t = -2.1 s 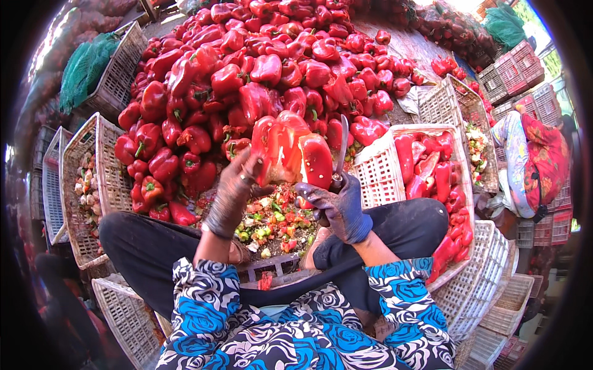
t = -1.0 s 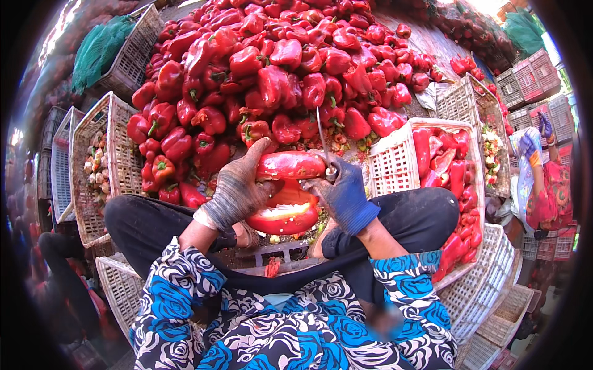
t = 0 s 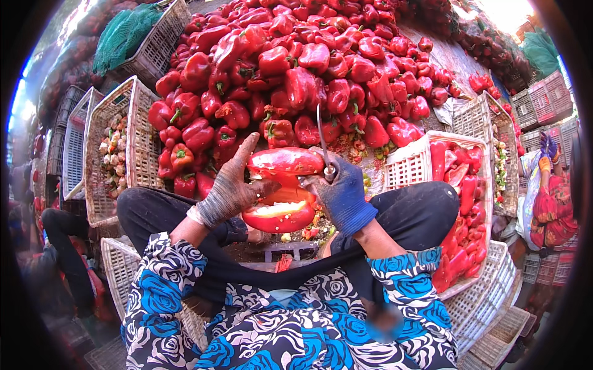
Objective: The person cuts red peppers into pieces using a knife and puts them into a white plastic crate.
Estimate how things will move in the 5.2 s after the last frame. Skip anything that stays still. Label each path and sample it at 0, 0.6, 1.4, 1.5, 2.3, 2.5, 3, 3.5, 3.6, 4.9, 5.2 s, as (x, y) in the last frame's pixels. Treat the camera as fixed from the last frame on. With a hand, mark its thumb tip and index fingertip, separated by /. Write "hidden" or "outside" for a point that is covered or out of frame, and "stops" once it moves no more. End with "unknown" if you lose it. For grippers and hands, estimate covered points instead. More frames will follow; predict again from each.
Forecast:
curved knife: (324, 150) (360, 135) (377, 133) (379, 133) (389, 129) (433, 152) (484, 212) (503, 243) (489, 246) (500, 239) (511, 198)
split red pepper: (282, 188) (304, 159) (314, 136) (314, 134) (336, 114) (397, 119) (477, 231) (465, 229) (465, 229) hidden hidden
left hand: (275, 185)/(255, 134) (193, 150)/(179, 122) (295, 156)/(290, 139) (289, 154)/(284, 137) (293, 118)/(292, 97) (362, 149)/(354, 100) (402, 135)/(399, 129) (322, 149)/(322, 148) (330, 161)/(330, 161) (335, 101)/(331, 72) (338, 98)/(332, 82)
right hand: (307, 179)/(310, 152) (326, 161)/(339, 135) (336, 141)/(349, 129) (340, 139)/(352, 130) (366, 136)/(372, 111) (413, 155)/(416, 133) (474, 242)/(489, 232) (485, 244)/(493, 239) (481, 250)/(487, 248) (482, 233)/(485, 228) (489, 188)/(491, 179)

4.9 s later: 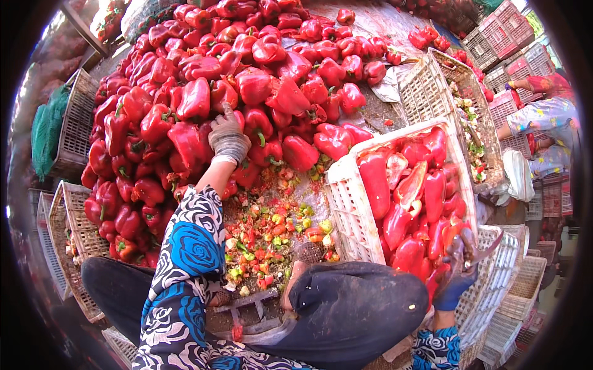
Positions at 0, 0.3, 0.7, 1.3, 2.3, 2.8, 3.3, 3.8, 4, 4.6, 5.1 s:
curved knife: (486, 250) (495, 219) (327, 168) (316, 198) (257, 240) (256, 227) (272, 239) (265, 251) (285, 238) (232, 240) (234, 229)
red bell pepper: (232, 122) (228, 134) (260, 185) (277, 234) (220, 230) (214, 243) (230, 266) (221, 245) (237, 241) (217, 234) (223, 228)
left hand: (239, 135)/(222, 104) (236, 135)/(226, 117) (247, 179)/(260, 153) (225, 254)/(208, 201) (227, 233)/(200, 203) (194, 230)/(194, 209) (192, 249)/(215, 229) (182, 243)/(206, 214) (201, 238)/(204, 204) (202, 238)/(214, 222) (207, 225)/(203, 205)
right hand: (461, 248)/(465, 236) (458, 213)/(462, 193) (309, 213)/(321, 159) (278, 236)/(290, 191) (239, 273)/(254, 216) (239, 255)/(242, 218) (243, 264)/(237, 246) (242, 276)/(239, 260) (253, 266)/(251, 250) (252, 253)/(248, 232) (248, 250)/(244, 222)

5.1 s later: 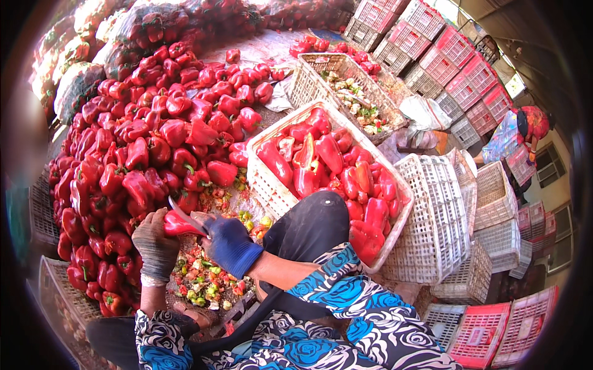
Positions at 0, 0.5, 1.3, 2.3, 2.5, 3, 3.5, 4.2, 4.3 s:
curved knife: (190, 220) (218, 202) hidden (359, 140) (375, 115) (316, 150) (272, 166) (203, 193) (204, 190)
red bell pepper: (183, 223) (184, 230) (206, 238) (302, 133) (336, 111) hidden hidden hidden hidden
left hand: (171, 227)/(165, 209) (157, 234)/(155, 223) (185, 235)/(180, 225) (163, 134)/(165, 129) (126, 151)/(125, 151) (108, 277)/(108, 276) (75, 274)/(55, 259) (141, 197)/(126, 189) (145, 200)/(133, 190)
right hand: (205, 236)/(195, 212) (212, 237)/(189, 216) (223, 244)/(206, 225) (309, 148)/(314, 130) (338, 124)/(345, 108) (316, 163)/(304, 145) (236, 178)/(228, 166) (194, 209)/(188, 201) (192, 207)/(187, 197)

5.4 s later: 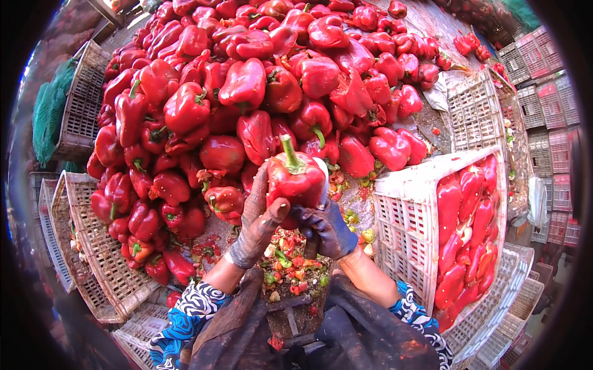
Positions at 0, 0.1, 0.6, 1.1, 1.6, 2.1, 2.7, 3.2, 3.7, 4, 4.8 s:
curved knife: (323, 190) (324, 192) (314, 208) (308, 214) (303, 228) (298, 242) (328, 207) (325, 207) (330, 211) (343, 214) (462, 205)
red bell pepper with long stem: (296, 183) (293, 191) (287, 224) (272, 225) (261, 226) (277, 252) (292, 202) (284, 210) (296, 225) (330, 231) (450, 203)
pepper core with green stem: hidden hidden hidden hidden (240, 215) (230, 207) (258, 238) hidden hidden hidden hidden
left hand: (277, 195)/(266, 157) (262, 190)/(268, 154) (274, 200)/(285, 197) (249, 190)/(261, 196) (223, 190)/(234, 190) (202, 179)/(216, 184) (258, 209)/(261, 203) (273, 235)/(276, 207) (267, 264)/(276, 250) (253, 246)/(263, 232) (262, 259)/(263, 254)
right hand: (295, 209)/(291, 200) (297, 215)/(297, 196) (293, 238)/(292, 210) (282, 241)/(283, 215) (279, 244)/(282, 220) (297, 258)/(287, 235) (299, 219)/(301, 210) (308, 218)/(298, 223) (314, 234)/(316, 198) (343, 244)/(346, 221) (449, 212)/(472, 185)

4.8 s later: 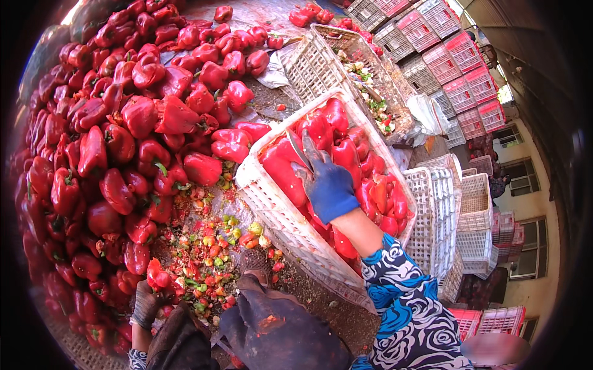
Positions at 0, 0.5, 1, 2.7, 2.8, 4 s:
curved knife: (302, 157) (297, 156) (215, 194) hidden hidden (202, 202)
pepper core with green stem: hidden (172, 234) hidden (185, 243) (186, 245) (179, 231)
left hand: (170, 294)/(168, 289) (183, 259)/(182, 252) (221, 246)/(226, 229) (158, 216)/(180, 211) (160, 217)/(181, 212) (183, 248)/(158, 206)
right hand: (293, 170)/(303, 135) (290, 167)/(293, 140) (225, 226)/(231, 181) (226, 230)/(212, 207) (211, 242)/(200, 217) (182, 211)/(184, 213)

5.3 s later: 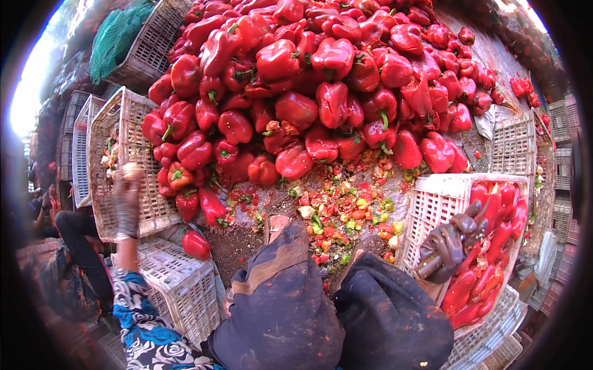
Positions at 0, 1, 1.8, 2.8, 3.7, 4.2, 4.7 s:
curved knife: (459, 242) (376, 189) (338, 183) (314, 193) (347, 184) (363, 184) (350, 185)
small orange-red pepper: (263, 170) (270, 180) (309, 175) (305, 166) (320, 180) (324, 179) (316, 175)
left hand: (136, 174)/(134, 166) (274, 193)/(264, 168) (312, 208)/(303, 160) (311, 167)/(298, 153) (324, 189)/(317, 170) (309, 174)/(317, 172) (303, 172)/(308, 171)
right hand: (460, 224)/(449, 204) (360, 193)/(350, 188) (324, 184)/(315, 186) (313, 206)/(329, 174) (322, 198)/(331, 171) (345, 189)/(335, 190) (333, 197)/(326, 187)

